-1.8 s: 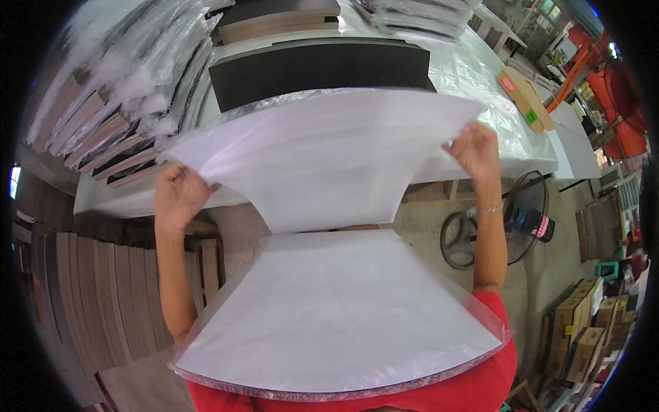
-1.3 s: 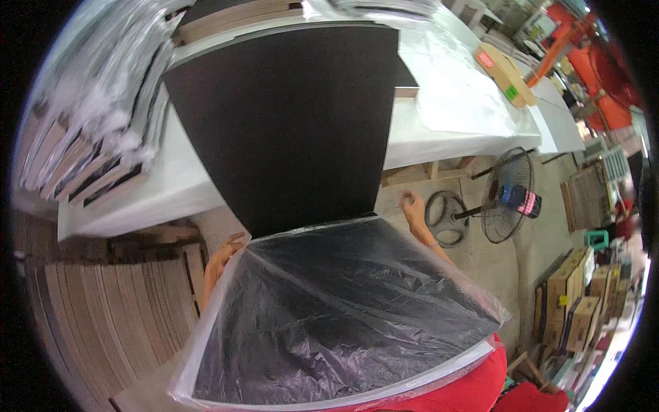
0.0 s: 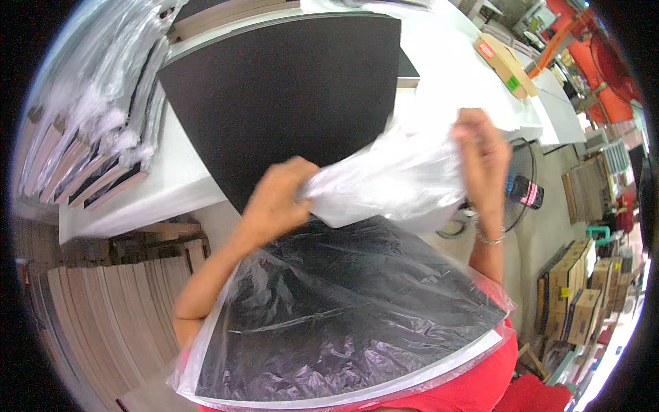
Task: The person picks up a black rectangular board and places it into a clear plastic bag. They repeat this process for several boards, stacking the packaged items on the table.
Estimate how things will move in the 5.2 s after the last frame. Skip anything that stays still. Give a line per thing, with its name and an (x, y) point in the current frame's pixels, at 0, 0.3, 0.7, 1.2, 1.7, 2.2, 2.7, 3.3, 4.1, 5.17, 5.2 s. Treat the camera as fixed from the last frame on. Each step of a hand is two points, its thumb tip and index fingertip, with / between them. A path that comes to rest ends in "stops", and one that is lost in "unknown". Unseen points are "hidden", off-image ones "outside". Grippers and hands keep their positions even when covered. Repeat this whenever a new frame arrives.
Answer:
clear plastic bag: (391, 180) (358, 181) (315, 195) (310, 198) (307, 178) (331, 180) (323, 219) (328, 141) (304, 223) (284, 184) (294, 172)
clear plastic bag: hidden hidden hidden hidden hidden hidden hidden (345, 205) hidden (389, 241) (396, 241)
left hand: (305, 198)/(317, 174) (283, 164)/(281, 153) (262, 161)/(268, 170) (249, 192)/(248, 190) (275, 197)/(274, 198) (156, 199)/(159, 186) (267, 197)/(261, 186) (201, 171)/(189, 163) (188, 164)/(209, 178) (152, 183)/(163, 169) (156, 184)/(168, 170)
right hand: (456, 128)/(454, 122) (418, 128)/(438, 90) (289, 176)/(276, 144) (297, 159)/(299, 148) (281, 205)/(286, 188) (546, 198)/(547, 192) (391, 156)/(376, 127) (470, 109)/(465, 107) (407, 162)/(377, 156) (447, 151)/(401, 156) (459, 140)/(411, 139)

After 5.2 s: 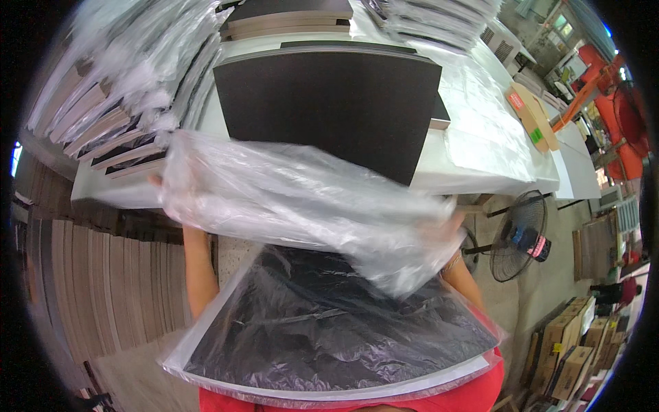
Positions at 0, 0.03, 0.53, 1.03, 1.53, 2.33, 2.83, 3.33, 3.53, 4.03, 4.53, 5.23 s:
black and white board: (327, 113) (327, 113) (327, 113) (325, 152) (327, 172) (390, 326) (342, 325) (329, 316) stops
clear plastic bag: (309, 201) (320, 191) (331, 133) (330, 85) (329, 118) (389, 331) (342, 330) (329, 321) stops
clear plastic bag: (396, 268) (403, 269) (424, 210) (423, 176) (440, 204) (452, 224) (411, 238) (433, 205) (361, 198) (342, 227) (317, 218) (324, 201)
left hand: (181, 173)/(194, 163) (185, 175)/(198, 165) (220, 145)/(219, 127) (189, 120)/(207, 68) (148, 158)/(152, 111) (241, 239)/(248, 240) (262, 271)/(266, 270) (309, 202)/(309, 189) (361, 209)/(354, 195) (321, 208)/(320, 203) (288, 216)/(284, 206) (287, 177)/(284, 176)
right hand: (462, 191)/(419, 191) (474, 182)/(431, 176) (448, 157)/(454, 134) (459, 90)/(444, 60) (493, 122)/(486, 100) (445, 220)/(439, 224) (402, 241)/(413, 243) (449, 138)/(420, 133) (359, 222)/(358, 145) (334, 251)/(323, 223) (344, 210)/(349, 204) (374, 193)/(378, 186)

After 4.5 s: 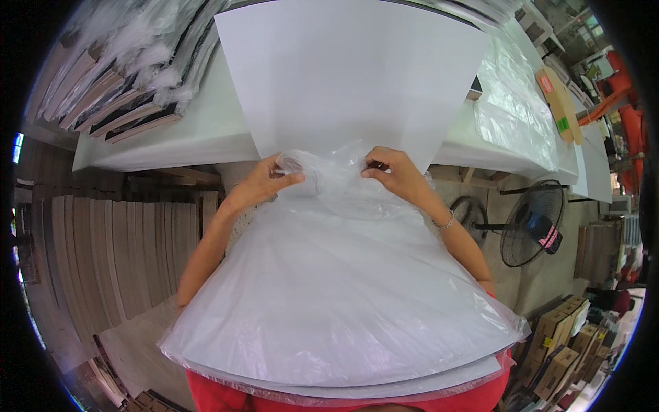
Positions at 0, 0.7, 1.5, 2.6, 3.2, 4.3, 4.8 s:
black and white board: (348, 82) (348, 82) (348, 82) (348, 82) (348, 82) (348, 82) (357, 112)
clear plastic bag: (335, 180) (343, 164) (347, 192) (351, 183) (334, 102) (364, 86) outside
left hand: (303, 177)/(299, 164) (306, 134)/(302, 133) (321, 165)/(317, 162) (186, 102)/(226, 83) (185, 103)/(200, 79) (185, 112)/(180, 90) (186, 66)/(204, 22)
right hand: (364, 174)/(370, 168) (399, 159)/(404, 153) (390, 167)/(391, 155) (495, 156)/(440, 133) (520, 131)/(472, 94) (483, 139)/(482, 119) (508, 75)/(495, 40)

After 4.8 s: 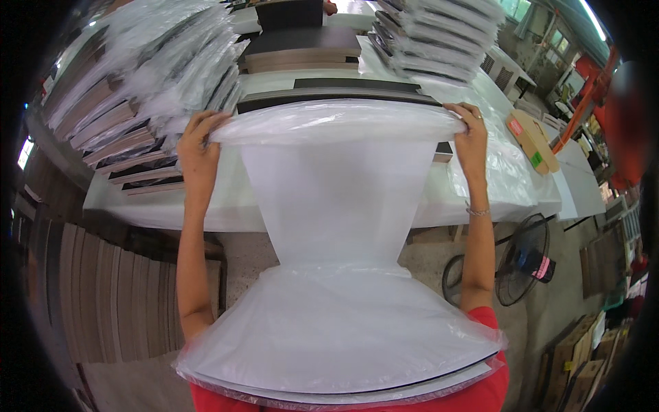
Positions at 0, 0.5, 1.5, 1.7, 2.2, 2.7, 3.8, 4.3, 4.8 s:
black and white board: (338, 185) (335, 222) (344, 341) stops
clear plastic bag: (338, 122) (335, 208) (345, 346) stops
clear plastic bag: hidden hidden hidden hidden (482, 179) (407, 232) (322, 215) (334, 213) (368, 235)
left hand: (210, 143)/(226, 109) (208, 198)/(228, 186) (229, 222)/(232, 216) (209, 199)/(214, 191) (264, 186)/(266, 175) (339, 238)/(351, 223) (288, 223)/(286, 228) (280, 206)/(290, 209) (230, 202)/(235, 200)
right hand: (465, 133)/(449, 105) (462, 203)/(451, 192) (472, 170)/(473, 172) (461, 173)/(466, 173) (513, 142)/(515, 138) (466, 190)/(465, 177) (344, 205)/(350, 176) (366, 214)/(368, 209) (570, 253)/(570, 250)

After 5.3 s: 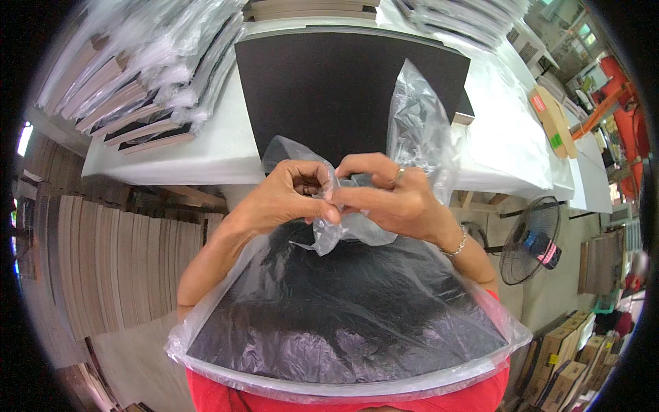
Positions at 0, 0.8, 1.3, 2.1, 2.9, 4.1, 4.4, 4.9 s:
black and white board: (345, 108) (345, 108) (345, 108) (345, 108) (345, 108) (344, 254) (344, 305) (354, 301)
clear plastic bag: (345, 211) (356, 197) (364, 207) (318, 190) (358, 74) (343, 259) (348, 311) (354, 307)
clear plastic bag: hidden hidden hidden (378, 253) (415, 175) (520, 221) (472, 249) (454, 196)
left hand: (340, 219)/(333, 200) (297, 107)/(313, 127) (246, 214)/(277, 209) (242, 230)/(265, 221) (226, 78)/(231, 41) (250, 238)/(259, 227) (258, 220)/(260, 212) (416, 204)/(420, 168)
right hand: (361, 202)/(343, 194) (423, 249)/(396, 228) (469, 173)/(439, 168) (468, 185)/(439, 177) (493, 103)/(498, 71) (442, 226)/(440, 233) (498, 220)/(496, 224) (479, 181)/(436, 91)

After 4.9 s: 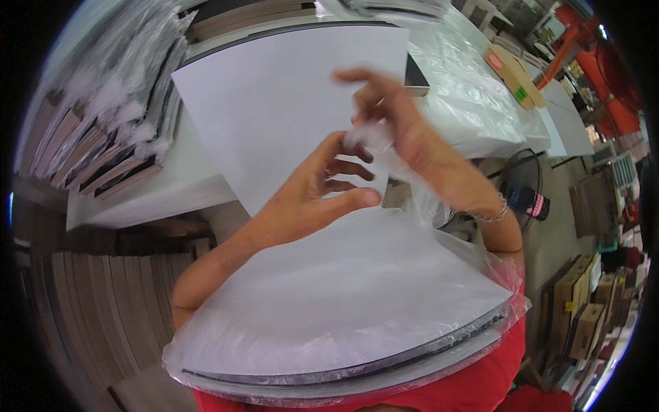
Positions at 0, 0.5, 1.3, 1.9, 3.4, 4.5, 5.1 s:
clear plastic bag: (396, 165) (324, 154) (322, 176) (328, 196) (388, 149) (362, 158) (280, 72)
left hand: (369, 184)/(368, 148) (321, 176)/(308, 153) (277, 155)/(274, 157) (290, 174)/(283, 174) (262, 181)/(280, 177) (230, 240)/(249, 220) (162, 112)/(159, 76)
right hand: (411, 142)/(359, 67) (334, 169)/(319, 107) (343, 161)/(331, 109) (342, 179)/(334, 173) (504, 120)/(475, 82) (497, 116)/(463, 79) (414, 72)/(415, 42)

